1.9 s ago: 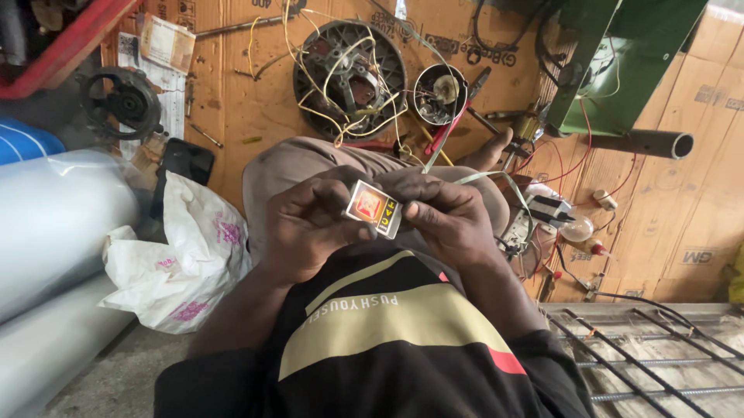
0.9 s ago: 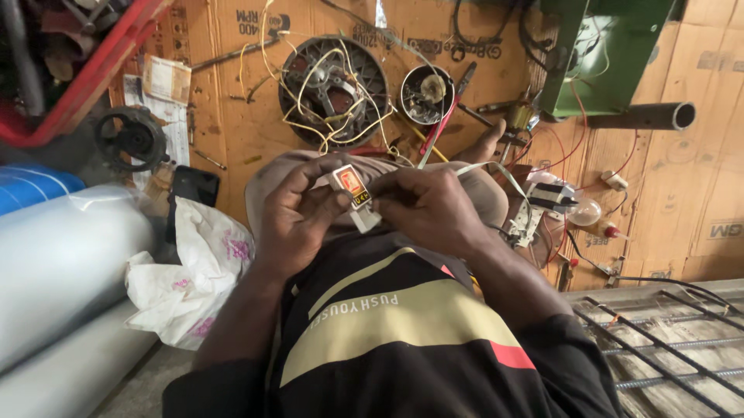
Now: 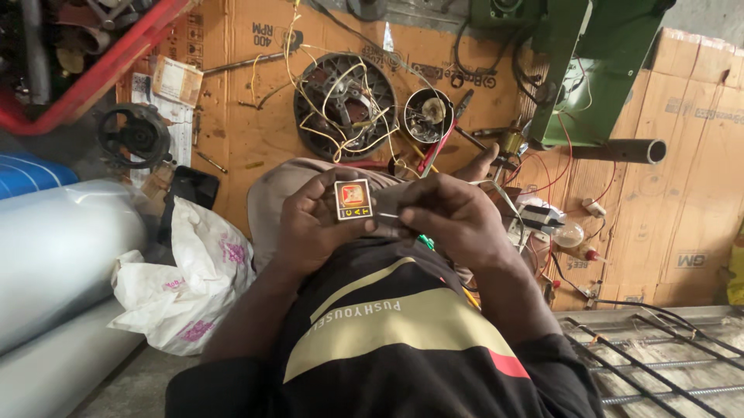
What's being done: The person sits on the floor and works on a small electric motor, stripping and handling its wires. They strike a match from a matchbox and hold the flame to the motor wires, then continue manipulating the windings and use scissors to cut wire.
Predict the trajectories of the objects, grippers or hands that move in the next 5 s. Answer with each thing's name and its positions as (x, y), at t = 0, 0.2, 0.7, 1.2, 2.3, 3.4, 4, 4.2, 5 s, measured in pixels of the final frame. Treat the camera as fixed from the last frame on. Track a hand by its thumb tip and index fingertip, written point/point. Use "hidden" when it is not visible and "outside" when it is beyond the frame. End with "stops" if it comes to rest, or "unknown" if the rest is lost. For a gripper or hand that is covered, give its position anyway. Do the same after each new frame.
small printed matchbox: (353, 200) (351, 201) (378, 193) (397, 185) (336, 222) stops
matchstick: (389, 216) (402, 205) (426, 187) hidden (420, 119) (397, 150) stops
pale yellow motor wire: (332, 86) (332, 86) (332, 86) (332, 86) (332, 86) (395, 140) (397, 144) stops
left hand: (371, 225)/(361, 174) (366, 228)/(357, 180) (375, 226)/(374, 176) (394, 224)/(389, 178) (315, 175)/(296, 135) (376, 148)/(385, 136) (381, 148)/(391, 136) stops
right hand: (408, 214)/(405, 204) (425, 212)/(419, 208) (449, 183)/(440, 173) (439, 189)/(442, 172) (468, 110)/(431, 103) (411, 132)/(399, 129) (416, 135)/(404, 132) stops

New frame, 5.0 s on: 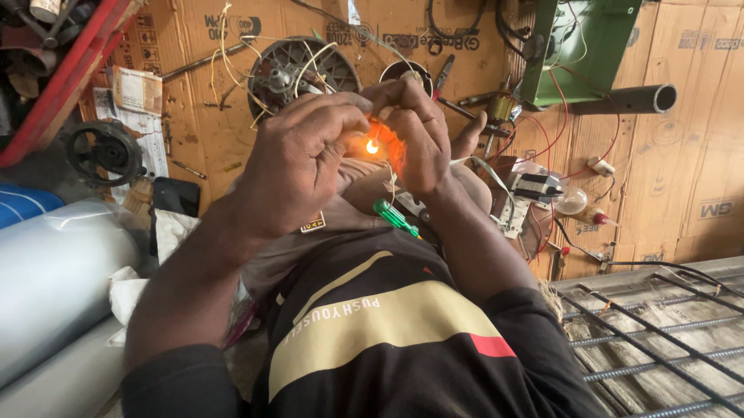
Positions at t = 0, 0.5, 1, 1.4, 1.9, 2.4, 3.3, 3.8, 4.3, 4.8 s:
matchstick: (377, 135) (378, 133) (381, 134) (382, 134) (384, 135) (386, 136) (389, 141) (391, 143) (372, 149) (354, 144)
left hand: (349, 135)/(360, 122) (353, 135)/(361, 124) (359, 134)/(364, 123) (362, 134)/(367, 122) (362, 136)/(366, 124) (358, 134)/(369, 123) (364, 132)/(367, 121) (363, 133)/(369, 120) (329, 136)/(346, 118) (332, 130)/(339, 117)
right hand: (391, 117)/(381, 114) (393, 115)/(384, 113) (395, 116)/(384, 112) (397, 118)/(385, 116) (398, 118)/(386, 116) (401, 117)/(391, 116) (410, 125)/(398, 123) (401, 132)/(393, 129) (368, 154)/(381, 145) (369, 134)/(357, 132)

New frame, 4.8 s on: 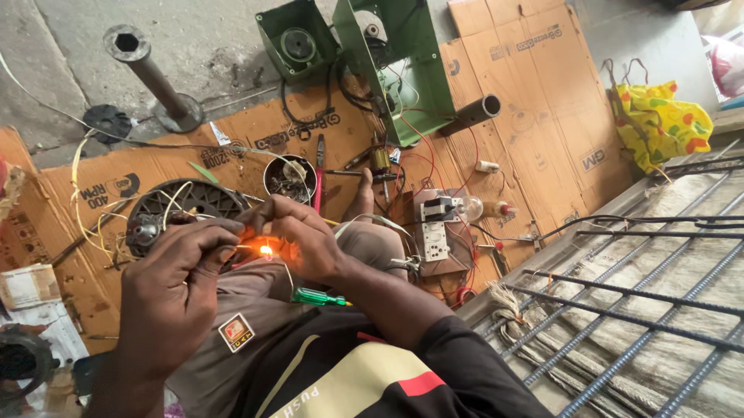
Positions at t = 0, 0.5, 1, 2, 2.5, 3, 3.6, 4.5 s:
matchstick: (265, 243) (293, 233) (305, 226) stops
pale yellow motor wire: (242, 246) (266, 237) (271, 232) (268, 228) (267, 227) (267, 227) (262, 226) (270, 225)
left hand: (228, 247)/(229, 233) (241, 238)/(251, 223) (259, 232)/(261, 223) (250, 227)/(258, 218) (253, 227)/(257, 217) (253, 227)/(257, 217) (247, 226)/(253, 215) (259, 229)/(261, 212)
right hand: (275, 228)/(263, 231) (287, 229)/(290, 221) (313, 209)/(304, 209) (313, 209)/(299, 214) (315, 206)/(304, 211) (315, 208)/(305, 209) (312, 210)/(301, 212) (321, 219)/(315, 207)

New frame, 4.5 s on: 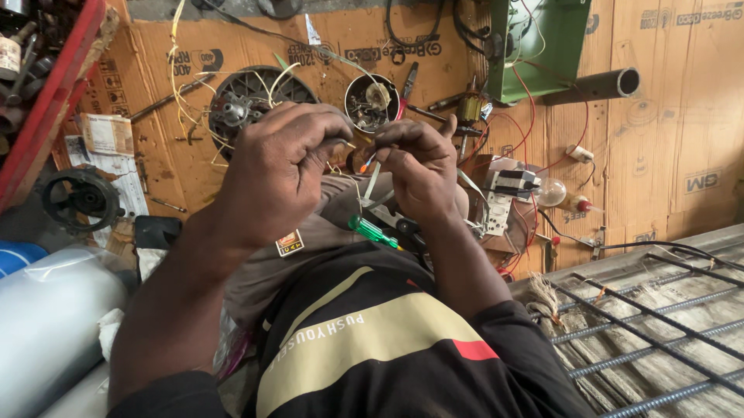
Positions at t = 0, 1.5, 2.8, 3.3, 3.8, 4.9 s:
pale yellow motor wire: (348, 144) (236, 137) hidden hidden hidden (180, 262)
left hand: (335, 144)/(344, 127) (216, 157)/(217, 148) (110, 219)/(117, 223) unknown

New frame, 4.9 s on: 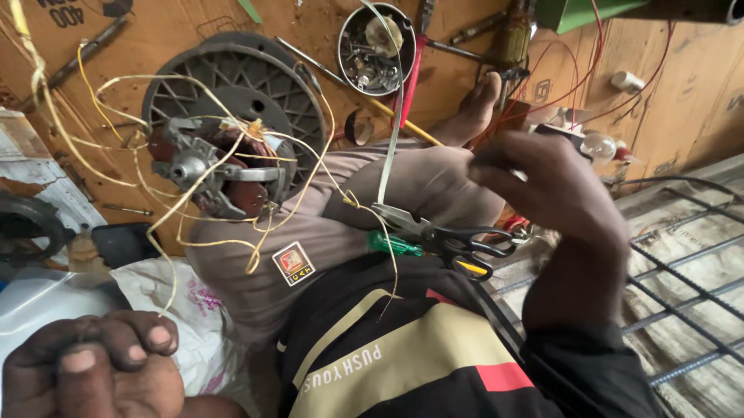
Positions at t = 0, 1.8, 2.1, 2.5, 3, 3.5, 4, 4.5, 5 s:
pale yellow motor wire: (170, 273) (173, 227) (159, 196) (224, 178) (340, 146) (356, 147) (328, 132) (321, 143) (321, 131)
thin metal blade: (312, 63) (312, 63) (306, 62) (330, 109) (370, 189) (382, 186) (355, 170) (353, 149) (340, 186)
left hand: (79, 355)/(87, 353) (128, 277)/(144, 271) (138, 222)/(150, 213) (242, 200)/(246, 185) (329, 167)/(329, 152) (350, 168)/(348, 152) (340, 162)/(339, 163) (321, 165)/(325, 169) (326, 160)/(330, 167)
right hand: (491, 174)/(486, 156) (301, 21)/(313, 22) outside (354, 24)/(350, 10) (377, 124)/(379, 63) (377, 114)/(389, 54) (367, 86)/(408, 48) (373, 95)/(390, 67) (347, 115)/(362, 81)

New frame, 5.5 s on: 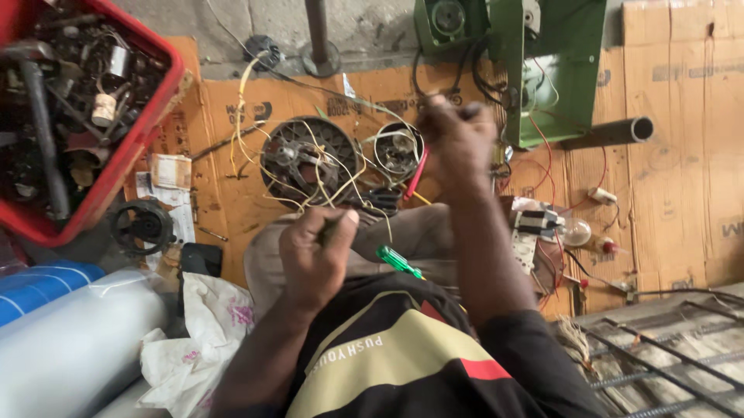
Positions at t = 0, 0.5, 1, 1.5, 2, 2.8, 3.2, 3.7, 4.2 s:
pale yellow motor wire: (337, 197) (343, 187) (346, 186) (342, 190) (334, 196) (326, 181) (327, 182) (335, 186) (342, 190)
thin metal blade: (354, 182) (350, 184) (351, 185) (349, 180) (347, 177) (332, 175) (331, 176) (338, 178) (345, 179)
left hand: (345, 210)/(345, 216) (343, 201)/(346, 210) (348, 202)/(349, 212) (327, 204)/(328, 210) (307, 185)/(306, 198) (312, 184)/(320, 192) (317, 187)/(318, 196) (341, 211)/(342, 223) (333, 199)/(339, 201)
right hand: (430, 94)/(449, 100) (366, 178)/(383, 169) (361, 180)/(383, 164) (446, 184)/(470, 170) (366, 179)/(390, 168) (346, 176)/(367, 167) (342, 176)/(365, 162) (337, 132)/(368, 132) (359, 180)/(382, 170)

